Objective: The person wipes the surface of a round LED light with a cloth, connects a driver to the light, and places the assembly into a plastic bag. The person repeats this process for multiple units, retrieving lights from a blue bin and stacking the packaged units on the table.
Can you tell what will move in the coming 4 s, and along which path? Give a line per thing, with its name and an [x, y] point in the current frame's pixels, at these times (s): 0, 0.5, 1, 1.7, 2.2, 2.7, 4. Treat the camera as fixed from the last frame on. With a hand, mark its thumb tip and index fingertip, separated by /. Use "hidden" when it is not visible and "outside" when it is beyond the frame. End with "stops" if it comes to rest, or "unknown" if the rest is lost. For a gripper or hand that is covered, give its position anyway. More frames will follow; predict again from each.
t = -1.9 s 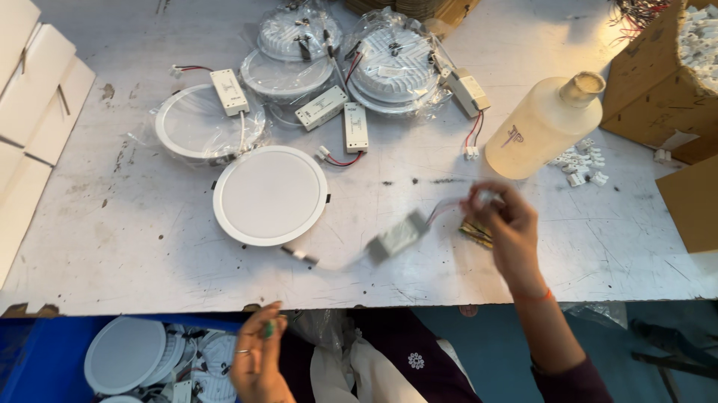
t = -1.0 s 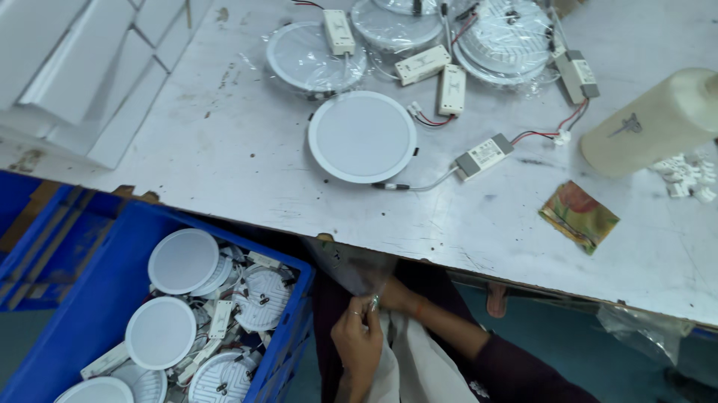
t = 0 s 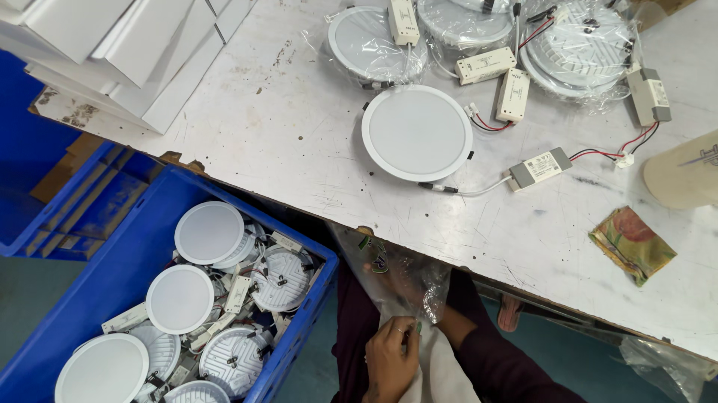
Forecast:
left hand: [416, 330]/[412, 323] [416, 328]/[412, 323] [416, 329]/[413, 323] [415, 332]/[409, 320] [420, 320]/[415, 290] [410, 276]/[406, 273] outside/[455, 388]
right hand: [370, 255]/[370, 246] [374, 249]/[374, 242] [370, 266]/[366, 258] [380, 254]/[376, 247] [391, 252]/[387, 233] [425, 299]/[413, 282] [430, 302]/[417, 265]

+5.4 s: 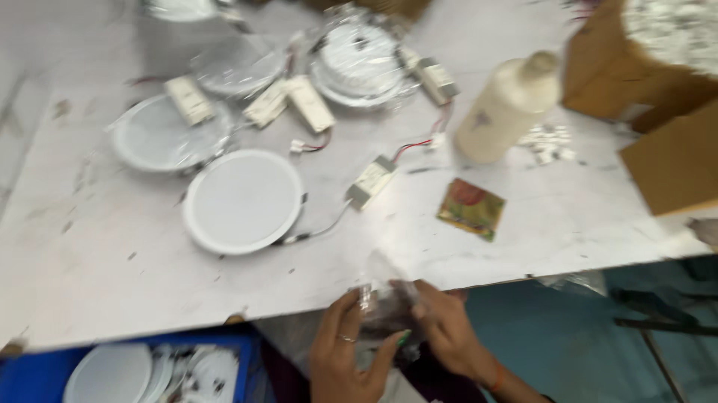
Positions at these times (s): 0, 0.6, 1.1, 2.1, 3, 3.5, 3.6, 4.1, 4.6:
small clear plastic bag: [387, 308] [377, 322] [383, 325] [398, 312] [380, 303] [365, 328] [361, 320] [311, 332] outside
left hand: [391, 338]/[362, 305] [376, 322]/[377, 317] [373, 290]/[372, 290] [395, 330]/[395, 326] [423, 325]/[384, 343] [292, 323]/[293, 319] [303, 335]/[303, 327] [231, 351]/[241, 327] [19, 353]/outside
right hand: [414, 308]/[396, 286] [401, 320]/[397, 310] [404, 296]/[402, 301] [398, 273]/[418, 250] [404, 313]/[410, 313] [433, 281]/[442, 287] [419, 299]/[421, 274] [367, 316]/[366, 264] [303, 208]/[258, 188]

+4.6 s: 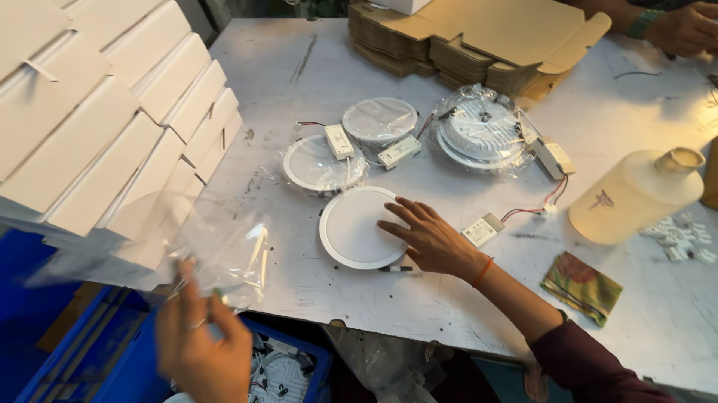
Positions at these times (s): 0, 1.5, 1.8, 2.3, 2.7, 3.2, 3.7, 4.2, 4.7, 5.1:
round white LED light: [366, 227] [446, 324] [459, 343] [463, 346] [466, 354] [470, 359] [397, 341] [439, 343] [458, 301] [459, 297]
grey and white LED driver with wires: [481, 232] [481, 232] [481, 232] [481, 232] [481, 232] [481, 232] [476, 234] [429, 224] stops
small clear plastic bag: [196, 252] [350, 290] [355, 297] [360, 298] [349, 304] [349, 326] [300, 346] [319, 366] [340, 304] [338, 281]
left hand: [211, 299]/[177, 260] [406, 299]/[414, 302] [424, 314]/[431, 328] [416, 305]/[428, 318] [422, 316]/[427, 333] [414, 334]/[414, 336] [345, 344]/[356, 330] [383, 327]/[398, 328] [420, 263]/[415, 291] [431, 253]/[413, 286]
right hand: [407, 249]/[377, 222] [506, 293]/[481, 279] [506, 304]/[494, 318] [536, 331]/[506, 309] [532, 325]/[507, 314] [524, 309]/[508, 324] [473, 281]/[469, 253] [493, 308]/[472, 295] [521, 308]/[509, 291] [522, 314]/[511, 294]

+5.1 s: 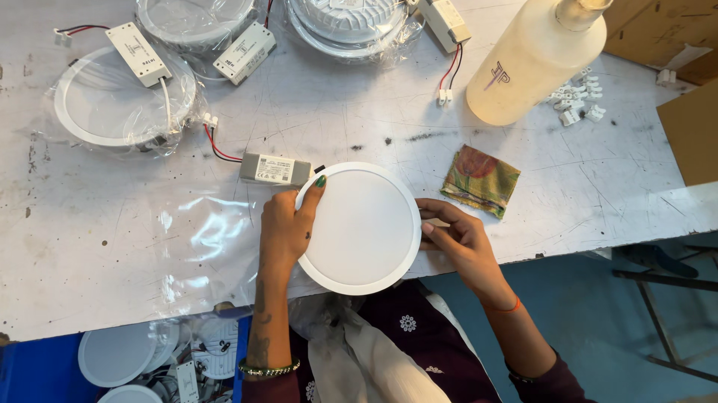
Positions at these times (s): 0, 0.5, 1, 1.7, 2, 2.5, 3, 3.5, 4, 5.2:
round white LED light: [358, 227] [355, 232] [354, 229] [267, 165] [210, 160] [216, 174] [267, 177] [352, 91] [336, 186] [367, 203]
small clear plastic bag: [211, 252] [205, 270] [204, 270] [188, 256] [144, 292] [166, 288] [181, 274] [132, 147] [189, 97] [221, 87]
left hand: [319, 183]/[310, 223] [314, 190]/[311, 227] [315, 200]/[325, 209] [226, 194]/[227, 176] [181, 204]/[181, 183] [168, 218]/[182, 195] [201, 206]/[221, 186] [68, 138]/[52, 102] [252, 109]/[259, 63] [294, 155]/[346, 108]
right hand: [425, 225]/[414, 204] [436, 222]/[416, 215] [420, 215]/[413, 207] [422, 204]/[413, 205] [419, 200]/[410, 202] [413, 200]/[405, 203] [345, 191]/[326, 179] [373, 132]/[390, 109] [385, 170]/[355, 93] [408, 167]/[366, 89]

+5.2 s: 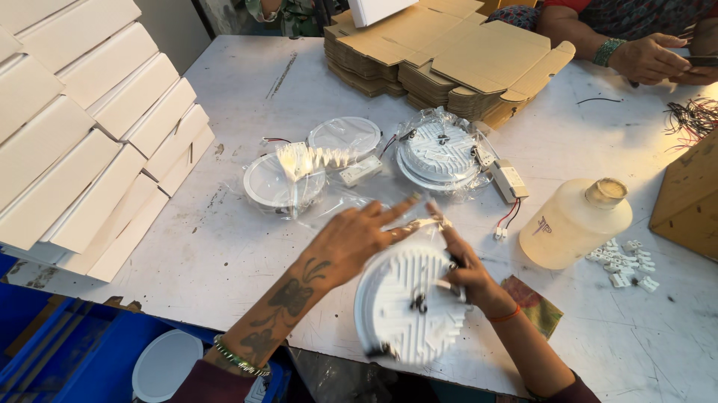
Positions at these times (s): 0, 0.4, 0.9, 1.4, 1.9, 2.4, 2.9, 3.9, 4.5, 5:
round white LED light: [411, 302] [413, 269] [424, 252] [410, 234] [421, 219] [417, 218] [379, 247] [321, 269] [382, 276] [432, 347]
small clear plastic bag: [337, 190] [359, 204] [391, 211] [397, 221] [414, 227] [428, 241] [400, 262] [349, 269] [386, 275] [430, 334]
left hand: [366, 245]/[412, 222] [329, 239]/[370, 205] [350, 251]/[385, 231] [437, 265]/[448, 220] [430, 308]/[457, 270] [452, 342]/[451, 330] [391, 281]/[387, 262] [324, 284]/[329, 276] [396, 308]/[420, 294] [354, 333]/[354, 302]
right hand: [451, 281]/[431, 215] [446, 256]/[436, 220] [457, 241]/[449, 206] [447, 240]/[461, 225] [469, 225]/[459, 212] [448, 251]/[453, 229] [407, 289]/[420, 245] [409, 308]/[405, 304] [440, 244]/[418, 242] [481, 316]/[456, 302]

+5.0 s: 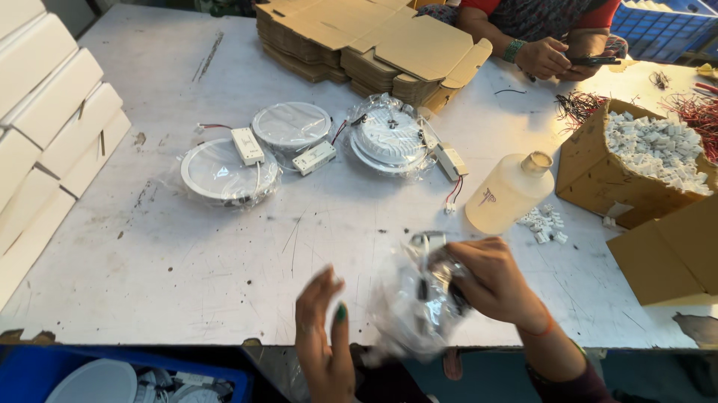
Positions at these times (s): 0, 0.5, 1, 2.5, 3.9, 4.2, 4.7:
round white LED light: [421, 308] [434, 344] outside outside outside outside outside
grey and white LED driver with wires: hidden [340, 320] [349, 379] [359, 355] stops
small clear plastic bag: [417, 297] [430, 325] [414, 390] [403, 394] [414, 400] [407, 400] outside
left hand: [345, 309]/[339, 280] [358, 332]/[348, 297] outside/[351, 360] outside/[417, 390] outside/[423, 387] outside/[405, 383] outside/[414, 381]
right hand: [460, 272]/[438, 264] [481, 301]/[465, 282] [450, 332]/[438, 325] [430, 394]/[425, 374] [429, 390]/[430, 367] outside/[429, 383] outside/[431, 385]

